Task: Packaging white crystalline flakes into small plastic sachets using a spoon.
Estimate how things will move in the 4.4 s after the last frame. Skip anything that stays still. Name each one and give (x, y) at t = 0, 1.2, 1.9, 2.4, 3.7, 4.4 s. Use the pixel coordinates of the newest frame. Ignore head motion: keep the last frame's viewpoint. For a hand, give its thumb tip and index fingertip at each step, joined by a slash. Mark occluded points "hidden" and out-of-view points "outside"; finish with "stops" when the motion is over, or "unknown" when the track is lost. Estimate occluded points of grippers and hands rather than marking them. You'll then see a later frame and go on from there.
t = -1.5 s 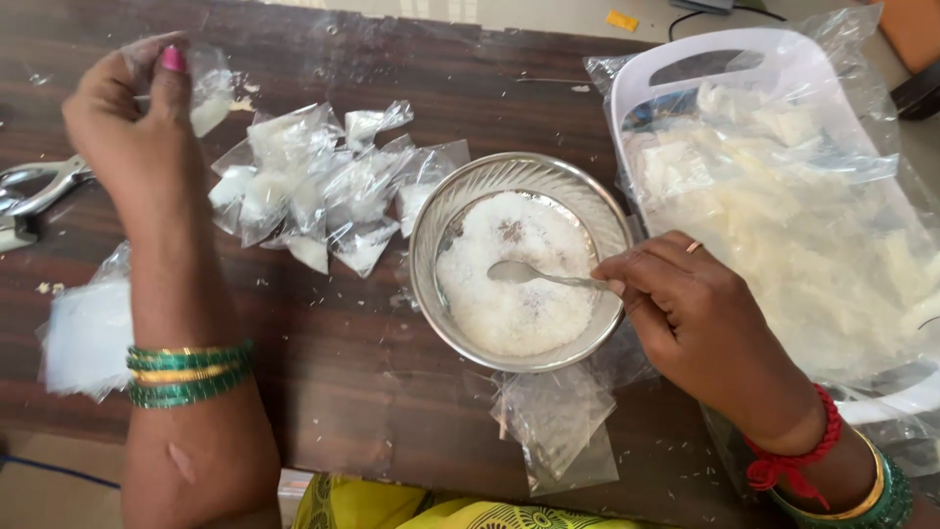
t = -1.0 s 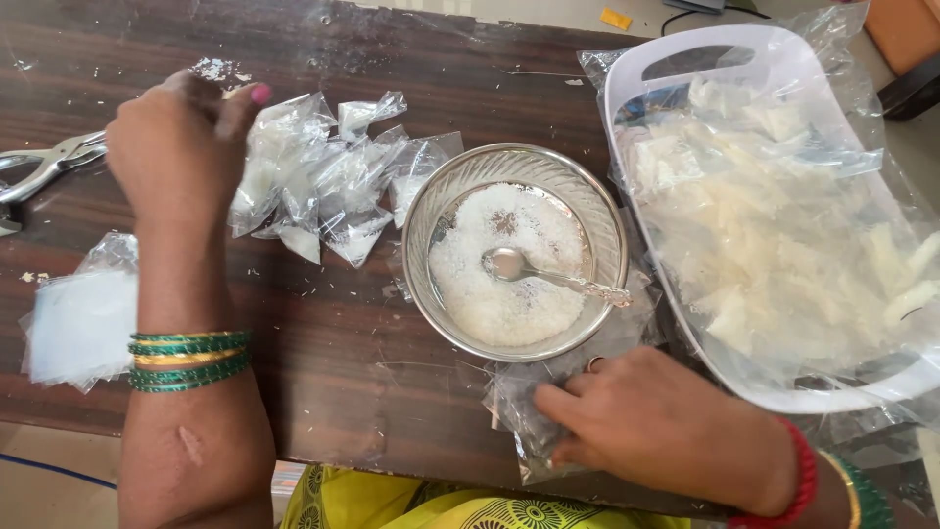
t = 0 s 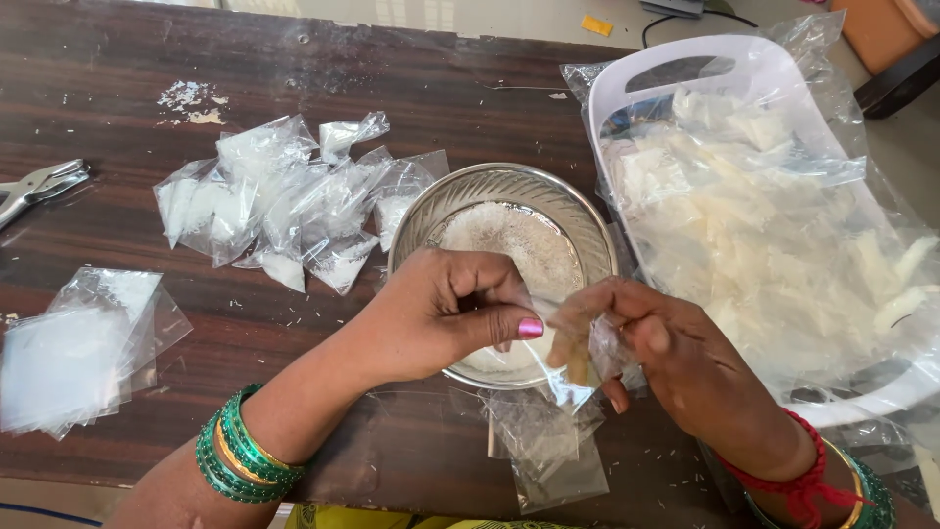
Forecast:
small clear plastic sachet: (573, 353) (554, 363) (561, 356) (554, 360) (524, 345) (493, 286)
left hand: (535, 327)/(521, 333) (541, 305)/(567, 299) (518, 378)/(534, 366) (520, 342)/(506, 342) (510, 364)/(579, 290) (496, 314)/(531, 237)
right hand: (622, 328)/(572, 323) (563, 379)/(592, 378) (571, 355)/(589, 343) (580, 414)/(576, 401) (567, 404)/(536, 373) (569, 324)/(586, 318)

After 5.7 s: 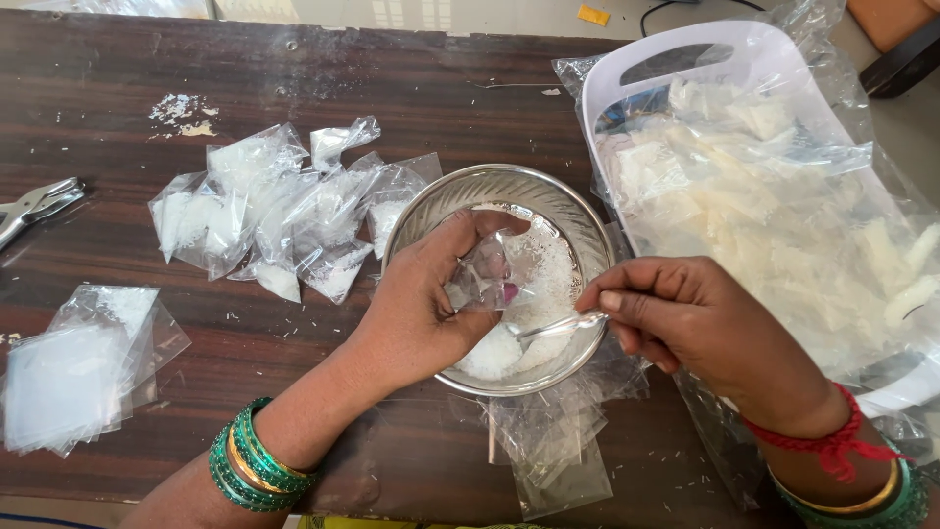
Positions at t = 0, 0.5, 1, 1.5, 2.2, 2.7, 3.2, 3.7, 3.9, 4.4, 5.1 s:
small metal spoon: (555, 326) (606, 275) (550, 279) (573, 268) (556, 294) stops
small clear plastic sachet: (488, 275) (492, 278) (489, 266) (474, 268) (237, 232) (257, 236) (219, 243) stops
small clear plastic sachet: hidden hidden hidden hidden hidden (543, 407) (555, 385) (579, 347) (563, 344) (552, 350) (542, 362)
left hand: (495, 311)/(515, 231) (489, 316)/(506, 236) (511, 304)/(514, 243) (482, 231)/(516, 245) (252, 197)/(267, 201) (284, 226)/(294, 198) (476, 284)/(482, 252) (538, 345)/(525, 341) (530, 330)/(494, 336) (542, 334)/(487, 338) (552, 350)/(509, 353)
right hand: (607, 300)/(582, 311) (701, 248)/(667, 250) (628, 298)/(597, 267) (635, 278)/(615, 254) (586, 476)/(581, 438) (596, 432)/(572, 418) (600, 393)/(606, 384) (606, 368)/(572, 338) (597, 348)/(586, 348) (592, 351)/(579, 345) (579, 387)/(575, 364)

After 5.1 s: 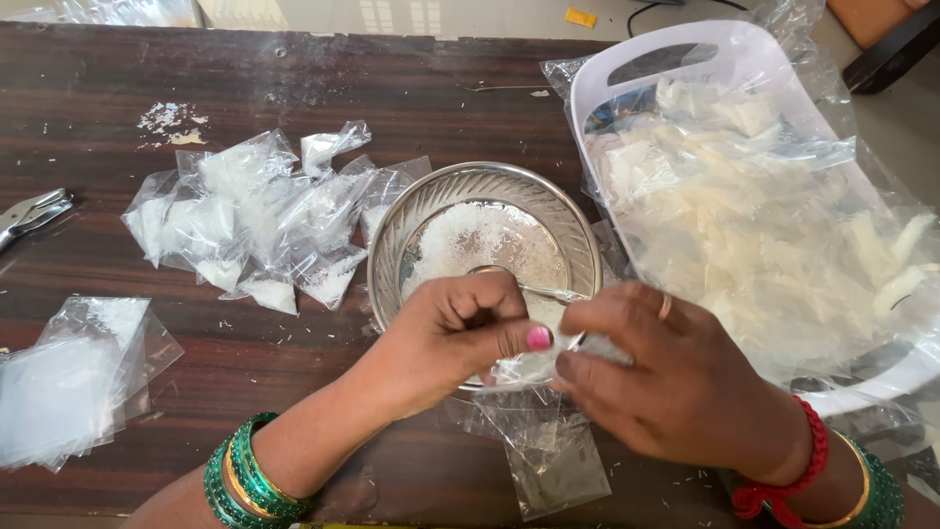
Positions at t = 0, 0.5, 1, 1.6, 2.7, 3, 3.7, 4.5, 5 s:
small metal spoon: (540, 292) (540, 292) (540, 292) (540, 292) (540, 292) (561, 282) (562, 309) (579, 288) (592, 263)
small clear plastic sachet: (532, 360) (530, 331) (534, 313) (528, 352) (490, 296) (489, 289) (493, 291) (485, 277) (493, 290)
left hand: (542, 348)/(499, 351) (529, 335)/(522, 328) (541, 359)/(544, 327) (544, 411)/(581, 287) (493, 319)/(515, 245) (490, 314)/(508, 238) (491, 316)/(510, 235) (475, 312)/(486, 229) (471, 320)/(497, 247)
right hand: (569, 384)/(564, 361) (561, 407)/(551, 376) (559, 391)/(551, 356) (561, 403)/(523, 374) (590, 307)/(619, 282) (613, 289)/(622, 286) (618, 279)/(593, 282) (668, 249)/(631, 250) (692, 230)/(657, 230)

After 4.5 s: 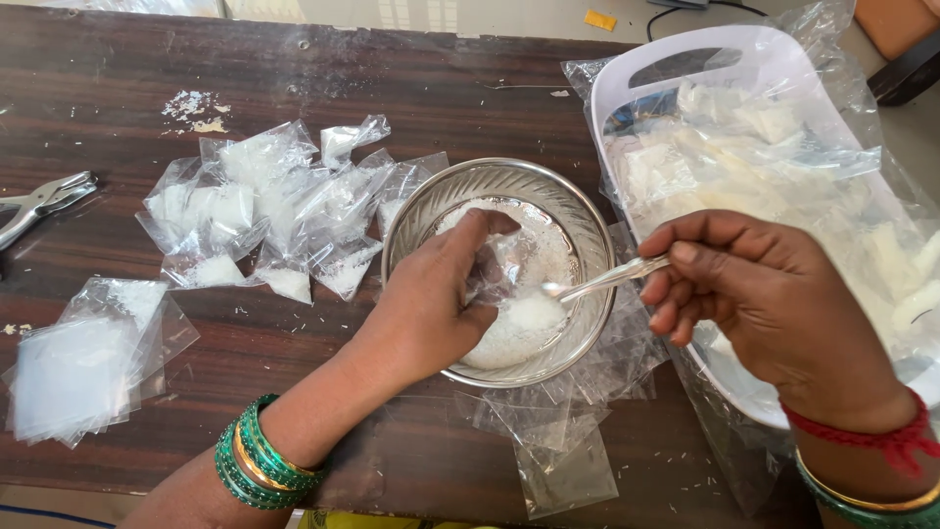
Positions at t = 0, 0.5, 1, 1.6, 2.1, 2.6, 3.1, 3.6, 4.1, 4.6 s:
small metal spoon: (595, 285) (609, 261) (633, 210) (599, 280) (578, 264) (567, 253) (567, 253) (602, 280) (621, 252) (615, 259)
round steel bowl of white flakes: (499, 272) (499, 272) (499, 272) (499, 272) (499, 272) (499, 272) (510, 273) (518, 280) (523, 270) (516, 261)
small clear plastic sachet: (502, 269) (505, 284) (478, 244) (480, 268) (299, 256) (289, 266) (279, 276) stops
left hand: (488, 306)/(503, 224) (484, 314)/(512, 243) (518, 277)/(501, 220) (491, 246)/(503, 240) (274, 241)/(297, 232) (385, 197)/(348, 170) (424, 215)/(411, 190) (436, 218)/(431, 185) (442, 207)/(437, 175) (436, 206)/(421, 185)
right hand: (686, 249)/(648, 249) (712, 230)/(676, 229) (718, 273)/(704, 244) (640, 263)/(636, 244) (622, 275)/(622, 211) (601, 279)/(605, 226) (610, 286)/(601, 211) (628, 269)/(615, 219) (677, 242)/(676, 197) (672, 243)/(665, 229)

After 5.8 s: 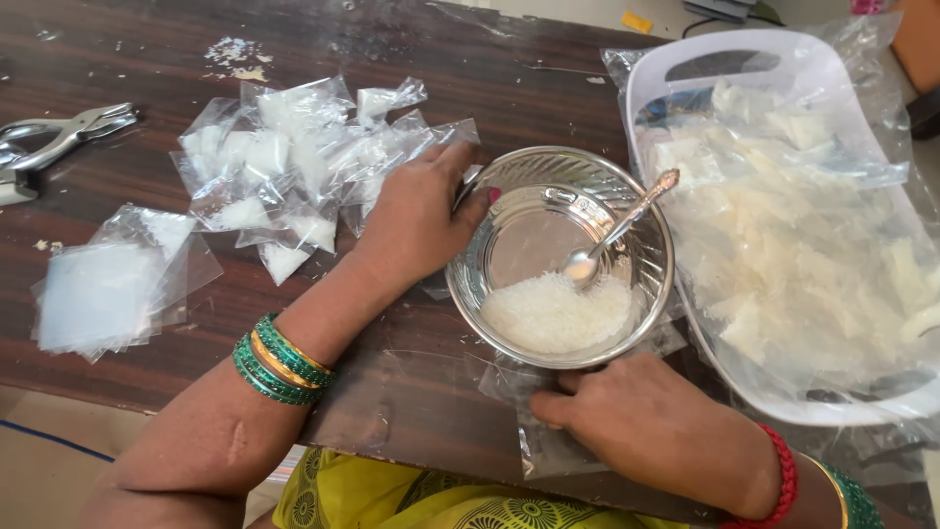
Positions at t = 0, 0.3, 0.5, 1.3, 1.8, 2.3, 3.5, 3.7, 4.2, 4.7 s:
small clear plastic sachet: (514, 385) (533, 371) (552, 365) (590, 299) (596, 282) (600, 293) (593, 256) (590, 261) (558, 286) (542, 249)
empty clear plastic sachet: hidden hidden hidden (642, 342) (593, 419) stops
left hand: (487, 196)/(480, 159) (529, 213)/(528, 182) (569, 275)/(569, 257) (554, 270)/(523, 267) (563, 268)/(525, 261) (579, 300)/(540, 284) (586, 329)/(589, 310) (608, 359)/(655, 225) (550, 322)/(629, 210) (545, 287)/(581, 161)
right hand: (577, 424)/(550, 410) (595, 404)/(616, 390) (608, 378)/(637, 362) (655, 294)/(646, 282) (662, 320)/(695, 307) (615, 316)/(634, 275) (594, 340)/(598, 310) (607, 334)/(569, 282) (613, 354)/(567, 321) (634, 233)/(633, 168)

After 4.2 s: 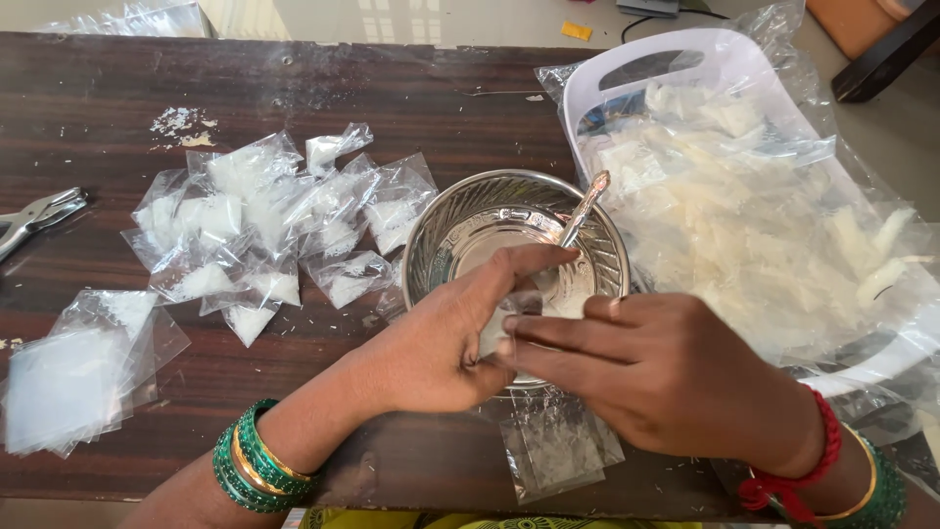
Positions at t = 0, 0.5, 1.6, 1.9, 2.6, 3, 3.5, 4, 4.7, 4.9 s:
small metal spoon: (576, 223) (565, 244) (535, 235) (549, 281) (577, 317) (594, 325) (648, 300) (552, 284) (595, 290) (580, 293)
small clear plastic sachet: (507, 320) (490, 284) (496, 295) (497, 292) (495, 290) (501, 288) (510, 297) (500, 292) (508, 261) (458, 253)
left hand: (506, 356)/(557, 243) (499, 319)/(513, 196) (503, 332)/(520, 203) (507, 325)/(514, 197) (510, 324)/(515, 196) (504, 318)/(515, 194) (507, 326)/(522, 208) (514, 330)/(523, 213) (478, 236)/(519, 261) (446, 215)/(468, 213)
right hand: (572, 378)/(520, 353) (580, 253)/(570, 191) (589, 256)/(523, 223) (590, 238)/(568, 244) (579, 328)/(578, 298) (599, 336)/(598, 317) (677, 314)/(664, 298) (593, 311)/(585, 283) (607, 300)/(609, 281) (606, 304)/(612, 291)

